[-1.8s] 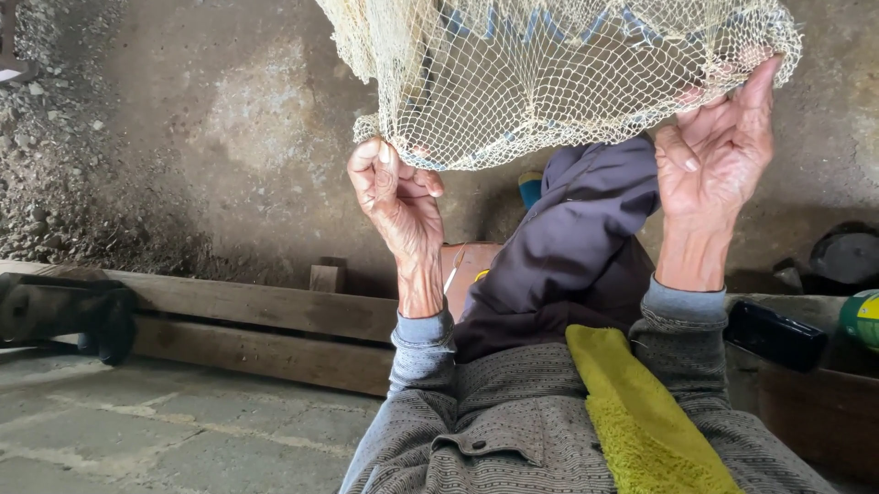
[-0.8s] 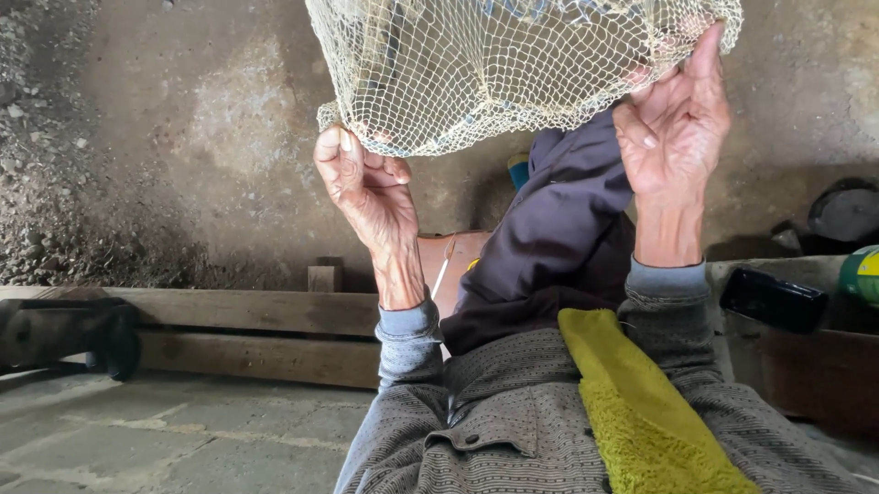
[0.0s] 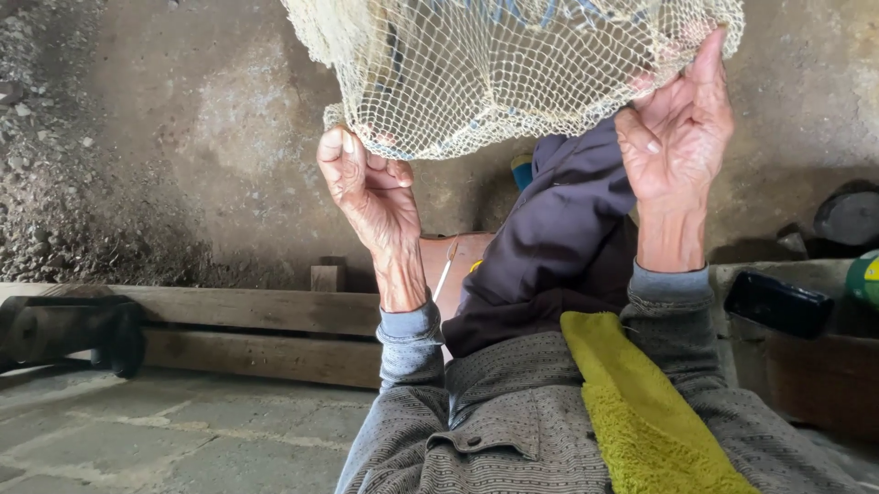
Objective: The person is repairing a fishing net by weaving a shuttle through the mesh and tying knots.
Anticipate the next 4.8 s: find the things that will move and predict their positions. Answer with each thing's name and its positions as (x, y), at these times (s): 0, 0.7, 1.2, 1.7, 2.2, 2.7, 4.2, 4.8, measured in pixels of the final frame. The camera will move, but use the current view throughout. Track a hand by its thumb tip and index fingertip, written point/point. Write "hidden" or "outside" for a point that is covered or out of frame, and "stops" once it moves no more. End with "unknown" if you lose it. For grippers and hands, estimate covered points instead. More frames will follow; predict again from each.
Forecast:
cream mesh fishing net: (501, 71) (518, 51) (455, 99) (419, 124) (438, 114) (434, 116) (404, 114) (416, 57)
left hand: (352, 145)/(342, 136) (440, 152)/(492, 137) (402, 156)/(414, 126) (363, 210)/(378, 175) (299, 208)/(300, 170) (320, 196)/(325, 161) (349, 224)/(367, 181) (309, 141)/(325, 108)
right hand: (717, 60)/(716, 30) (629, 81)/(580, 67) (583, 146)/(556, 124) (599, 38)/(565, 1) (643, 82)/(607, 54) (625, 86)/(591, 61) (549, 56)/(498, 55) (578, 28)/(561, 21)

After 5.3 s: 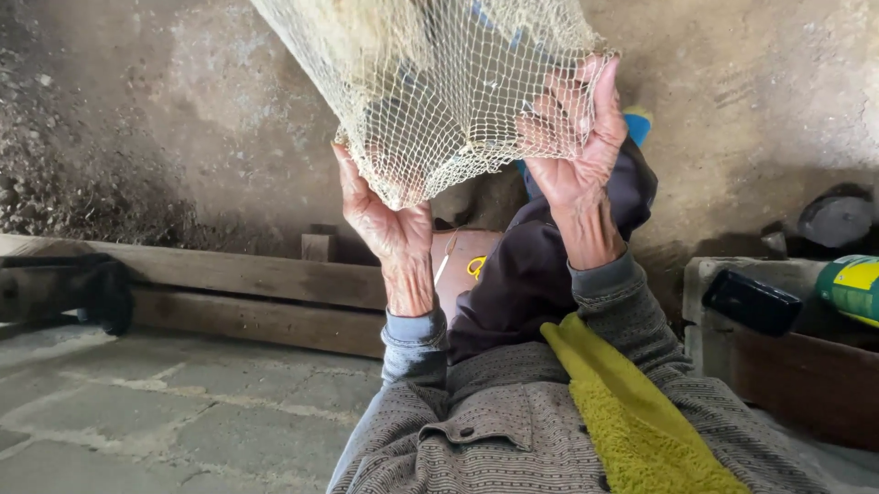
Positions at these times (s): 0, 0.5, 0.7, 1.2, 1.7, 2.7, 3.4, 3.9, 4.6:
cream mesh fishing net: (446, 82) (459, 73) (452, 77) (428, 75) (359, 149) (422, 95) (447, 104) (450, 126) (463, 125)
left hand: (339, 157)/(355, 120) (341, 148)/(362, 112) (334, 153)/(358, 121) (402, 190)/(440, 154) (321, 296)/(316, 257) (299, 212)/(295, 186) (327, 194)/(327, 168) (307, 205)/(316, 165) (422, 216)/(454, 186)
right hand: (609, 70)/(593, 84) (612, 69)/(585, 71) (606, 82)/(576, 79) (492, 179)/(487, 175) (528, 103)/(500, 95) (622, 101)/(612, 88) (620, 127)/(605, 115) (641, 136)/(607, 105) (514, 195)/(520, 203)

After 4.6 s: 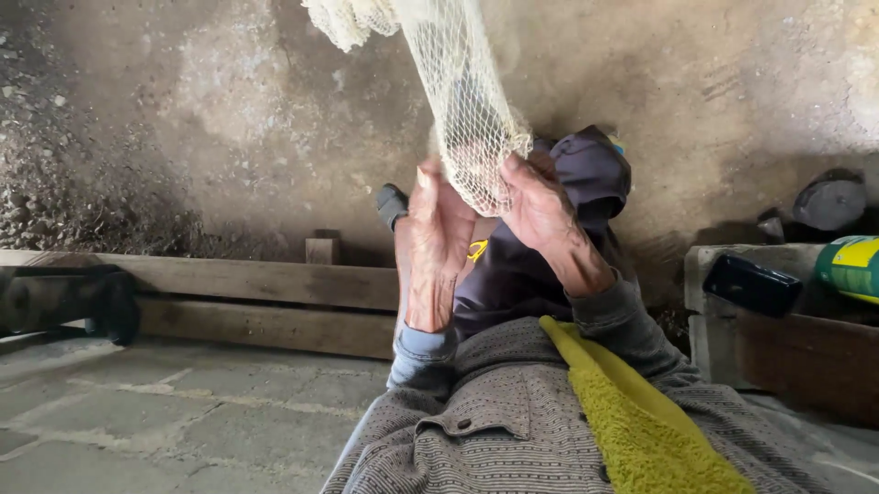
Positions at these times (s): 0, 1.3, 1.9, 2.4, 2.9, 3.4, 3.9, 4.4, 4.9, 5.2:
cream mesh fishing net: (456, 85) (288, 115) (371, 95) (396, 85) (447, 83) (414, 76) (449, 55) (522, 63) (483, 87) (391, 131)
left hand: (420, 172)/(450, 144) (161, 315)/(142, 263) (238, 227)/(232, 186) (263, 195)/(265, 153) (296, 175)/(311, 141) (225, 228)/(242, 154) (289, 199)/(324, 164) (455, 124)/(520, 95) (409, 184)/(403, 135) (306, 271)/(275, 248)
right hand: (507, 154)/(513, 161) outside (670, 16)/outside (672, 23)/outside (641, 53)/(636, 37) (712, 37)/outside (683, 33)/outside (649, 56)/(571, 12) (619, 58)/(588, 27) (570, 20)/outside

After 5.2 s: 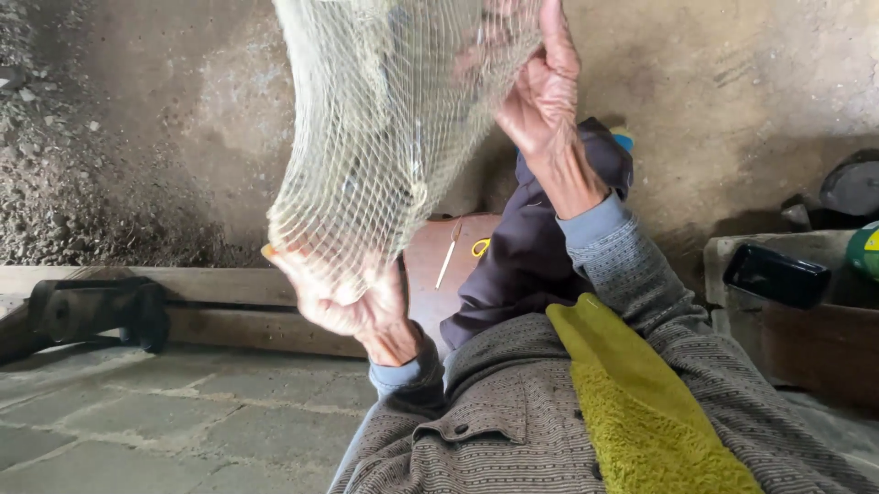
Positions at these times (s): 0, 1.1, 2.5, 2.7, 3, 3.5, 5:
cream mesh fishing net: (382, 123) (388, 95) (463, 77) (449, 91) (400, 121) (327, 150) (447, 86)
left hand: (304, 261)/(274, 239) (244, 221)/(223, 198) (420, 174)/(422, 137) (419, 201)/(419, 161) (392, 271)/(396, 222) (254, 301)/(241, 269) (261, 169)/(264, 138)
right hand: (556, 8)/outside outside (547, 123)/(528, 108) (543, 113)/(487, 94) (499, 130)/(527, 35) outside outside/(688, 3)

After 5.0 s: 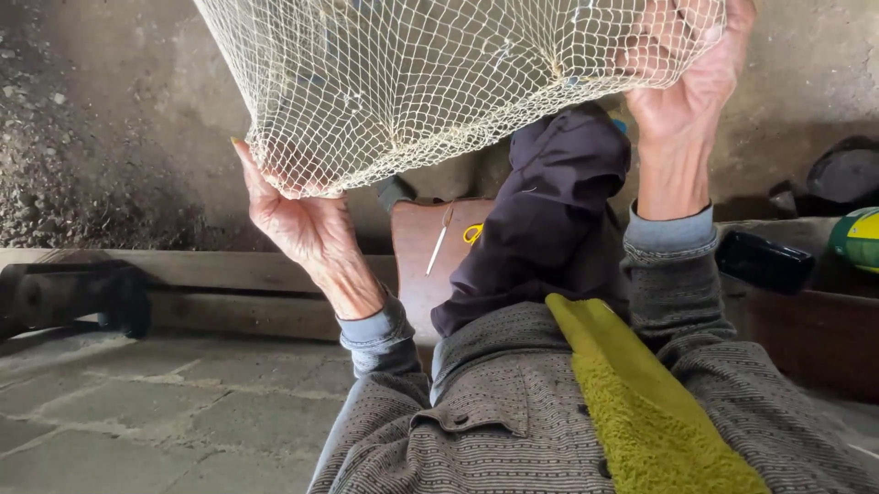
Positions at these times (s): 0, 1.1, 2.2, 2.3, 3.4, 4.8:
cream mesh fishing net: (446, 75) (419, 70) (280, 132) (295, 113) (474, 58) (333, 125)
left hand: (244, 162)/(247, 128) (377, 152)/(375, 107) (200, 294)/(188, 283) (211, 255)/(200, 239) (415, 109)/(481, 84) (232, 212)/(220, 179)
right hand: outside (473, 114)/(456, 111) (511, 4)/outside (525, 19)/(489, 15) (544, 43)/(490, 19) (479, 150)/(433, 134)

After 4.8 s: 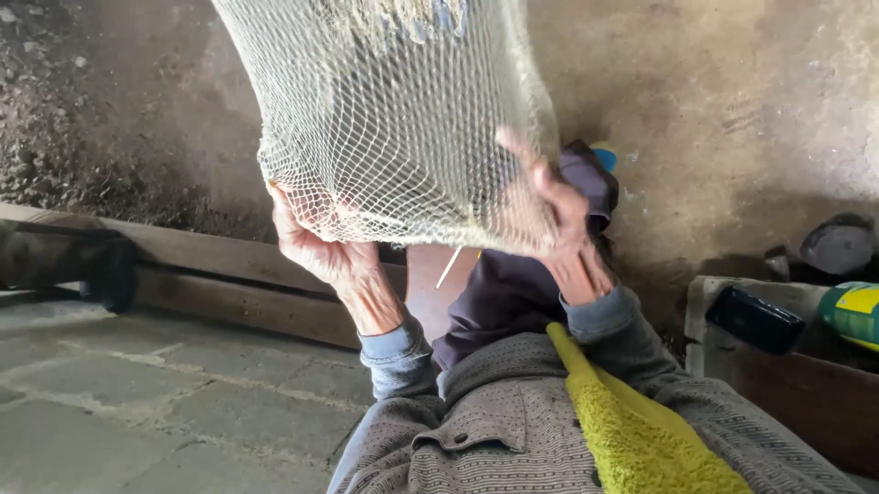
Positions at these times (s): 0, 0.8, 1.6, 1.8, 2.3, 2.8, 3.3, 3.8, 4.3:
cream mesh fishing net: (401, 123) (298, 134) (459, 106) (473, 104) (447, 119) (484, 107) (513, 104) (538, 120) (546, 129)
left hand: (283, 193)/(276, 160) (219, 217)/(182, 182) (337, 144)/(348, 116) (361, 141)/(384, 106) (392, 146)/(405, 115) (411, 150)/(412, 132) (428, 141)/(425, 110) (522, 133)/(488, 91) (527, 106)/(523, 108)
right hand: (543, 167)/(494, 146) (456, 282)/(416, 279) (591, 93)/(583, 70) (609, 66)/(578, 35) (530, 163)/(531, 147) (604, 109)/(582, 86) (609, 116)/(591, 80) (587, 128)/(566, 108) (587, 121)/(554, 98)

